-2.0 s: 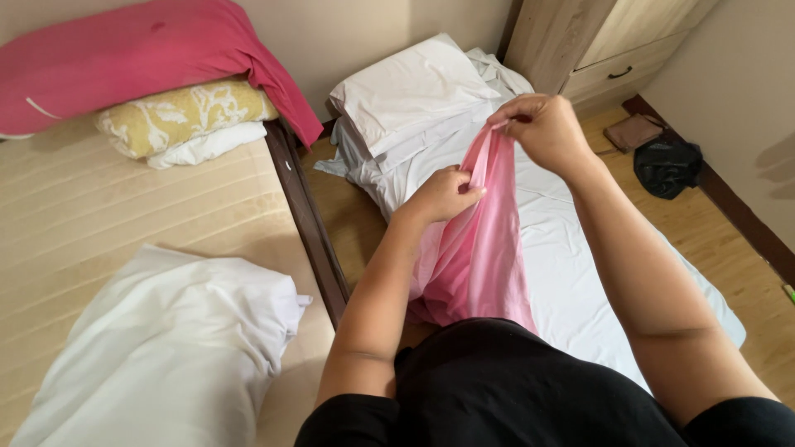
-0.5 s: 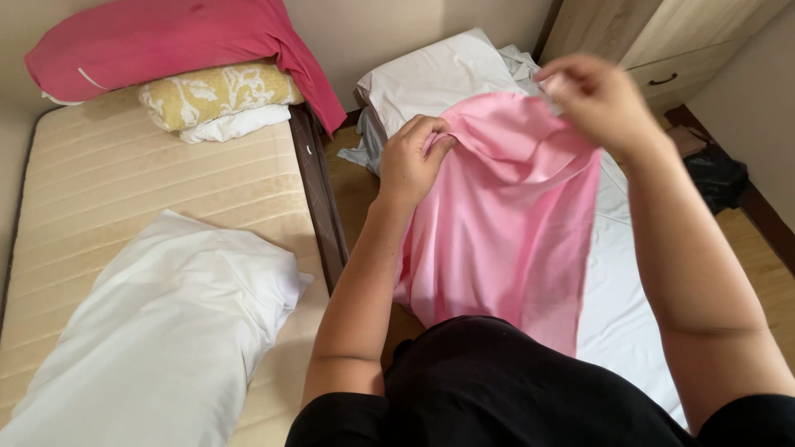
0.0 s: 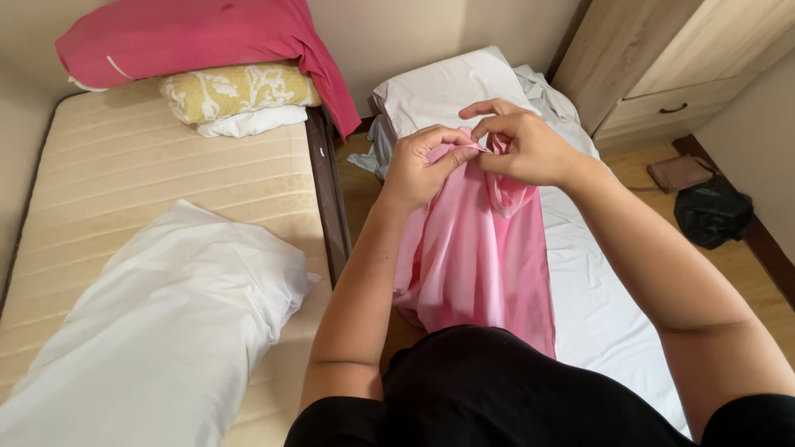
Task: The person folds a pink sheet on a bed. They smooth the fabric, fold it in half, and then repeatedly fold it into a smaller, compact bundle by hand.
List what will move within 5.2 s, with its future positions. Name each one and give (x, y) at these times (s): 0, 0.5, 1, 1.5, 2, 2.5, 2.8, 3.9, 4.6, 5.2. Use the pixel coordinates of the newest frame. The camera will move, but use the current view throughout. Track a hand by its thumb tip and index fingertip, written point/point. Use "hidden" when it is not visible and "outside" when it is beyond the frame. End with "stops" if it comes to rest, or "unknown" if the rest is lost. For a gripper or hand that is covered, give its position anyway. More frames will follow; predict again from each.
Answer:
light pink sheet: (478, 242) (467, 237) (478, 232) (496, 232) (499, 235) (521, 224) (516, 221) (488, 223) (509, 223) (526, 223)
left hand: (478, 150)/(474, 143) (428, 149)/(432, 126) (446, 148)/(452, 136) (461, 124)/(467, 123) (505, 156)/(507, 139) (492, 174)/(464, 187) (473, 145)/(460, 159) (473, 153)/(453, 166) (478, 148)/(481, 126) (492, 160)/(504, 151)
right hand: (480, 162)/(472, 147) (457, 134)/(455, 132) (472, 126)/(472, 124) (507, 125)/(511, 121) (513, 136)/(519, 129) (557, 97)/(565, 91) (559, 96)/(572, 93) (478, 109)/(486, 113) (503, 108)/(507, 106) (543, 84)/(552, 78)

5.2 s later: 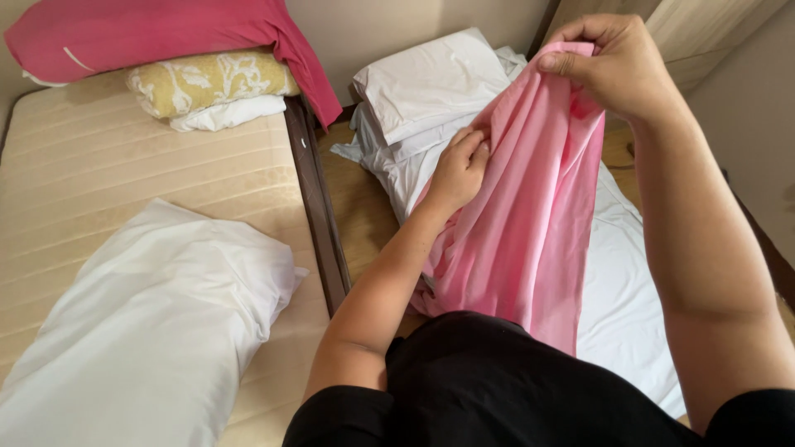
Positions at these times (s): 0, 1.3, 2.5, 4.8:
light pink sheet: (522, 205) (491, 209) (537, 193) (330, 80)
left hand: (484, 143)/(496, 133) (458, 143)/(450, 173) (506, 135)/(507, 136) unknown
right hand: (536, 61)/(545, 54) (527, 63)/(535, 63) (555, 39)/(566, 37) outside

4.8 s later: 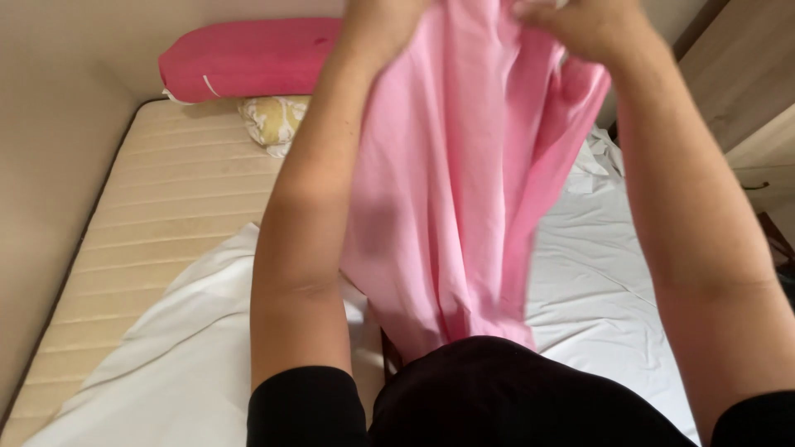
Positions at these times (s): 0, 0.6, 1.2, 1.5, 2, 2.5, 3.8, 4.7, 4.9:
light pink sheet: (453, 168) (425, 225) (463, 225) (518, 205) (536, 192) (543, 191) (483, 201) (443, 211) (452, 208)
right hand: (498, 37)/outside (456, 120)/(463, 122) (532, 122)/(535, 143) (668, 82)/(656, 110) (770, 84)/(744, 92) (741, 108)/(729, 115) (583, 51)/(576, 50) (483, 90)/(490, 101) (495, 82)/(502, 94)

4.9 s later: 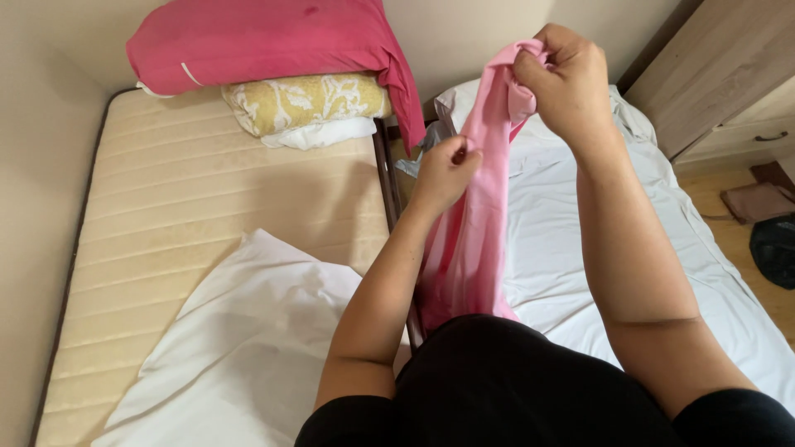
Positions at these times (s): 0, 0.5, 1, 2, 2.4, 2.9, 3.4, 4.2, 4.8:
light pink sheet: (478, 199) (519, 191) (482, 198) (509, 210) (474, 185) (489, 197) (573, 165) (609, 162) (546, 195)
left hand: (474, 153)/(470, 160) (487, 222)/(479, 235) (440, 102)/(455, 89) (491, 195)/(490, 204) (426, 29)/(432, 22) (461, 126)/(447, 99) (483, 132)/(464, 132) (473, 81)/(480, 73) (601, 85)/(605, 68)
right hand: (526, 63)/(534, 76) outside/(621, 27) (535, 135)/(549, 80) (575, 41)/(592, 81) (562, 87)/(580, 80) (567, 84)/(580, 102) (749, 25)/(775, 54) outside (613, 92)/(605, 82)

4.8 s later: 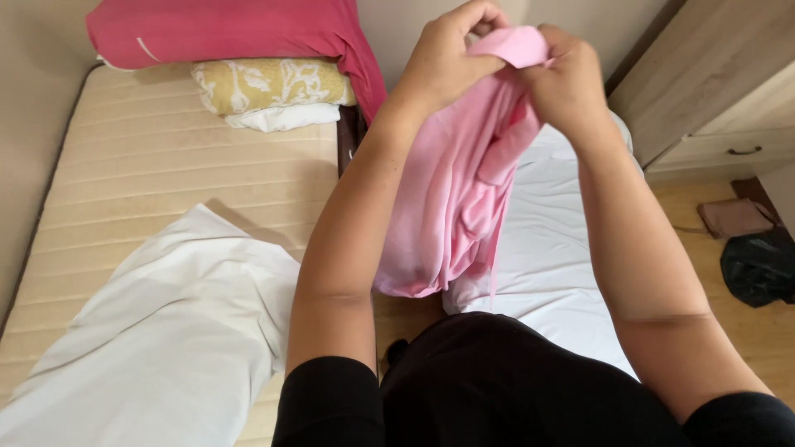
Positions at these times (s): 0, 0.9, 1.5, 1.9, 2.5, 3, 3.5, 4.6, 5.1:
light pink sheet: (457, 174) (460, 190) (473, 144) (451, 154) (479, 158) (507, 145) (503, 136) (457, 183) (456, 160)
left hand: (503, 61)/(503, 42) (506, 51)/(501, 56) (400, 82)/(402, 83) (435, 14)/(436, 25) (446, 165)/(443, 179) (429, 166)/(424, 162) (353, 106)/(361, 99) (447, 130)/(445, 127) (338, 64)/(354, 67)
right hand: (523, 70)/(513, 59) (490, 88)/(495, 99) outside/(604, 5) (501, 81)/(518, 73) (559, 13)/(559, 27) outside outside/(673, 5) (498, 83)/(496, 95) (569, 62)/(566, 82)

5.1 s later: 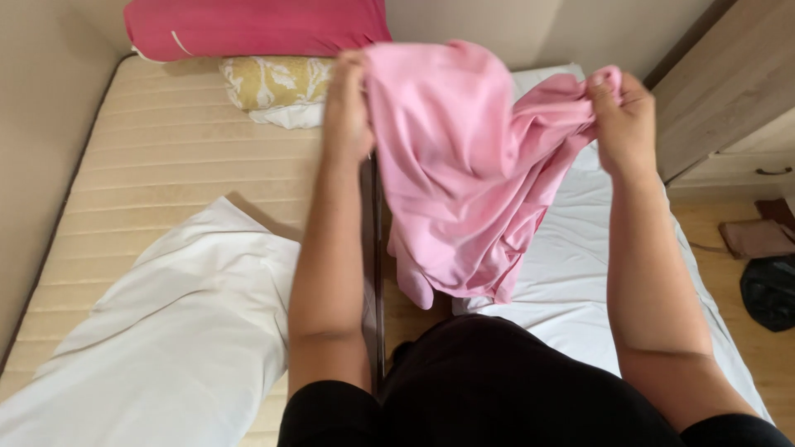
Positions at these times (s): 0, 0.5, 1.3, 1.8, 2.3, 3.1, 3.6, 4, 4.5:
light pink sheet: (472, 168) (485, 158) (501, 213) (482, 213) (481, 205) (464, 210) (496, 193) (505, 194) (421, 217)
left hand: (361, 67)/(376, 71) (311, 8)/(319, 11) outside (367, 100)/(373, 103) (468, 137)/(463, 123) (475, 108)/(478, 114) (473, 166)/(459, 173) (438, 133)/(442, 143) (452, 168)/(453, 169)
right hand: (592, 76)/(588, 96) (682, 53)/(669, 72) (760, 26)/(774, 25) (569, 101)/(576, 48) (536, 74)/(528, 67) (520, 127)/(520, 84) (576, 98)/(574, 112) (664, 79)/(675, 96) (480, 148)/(478, 156)

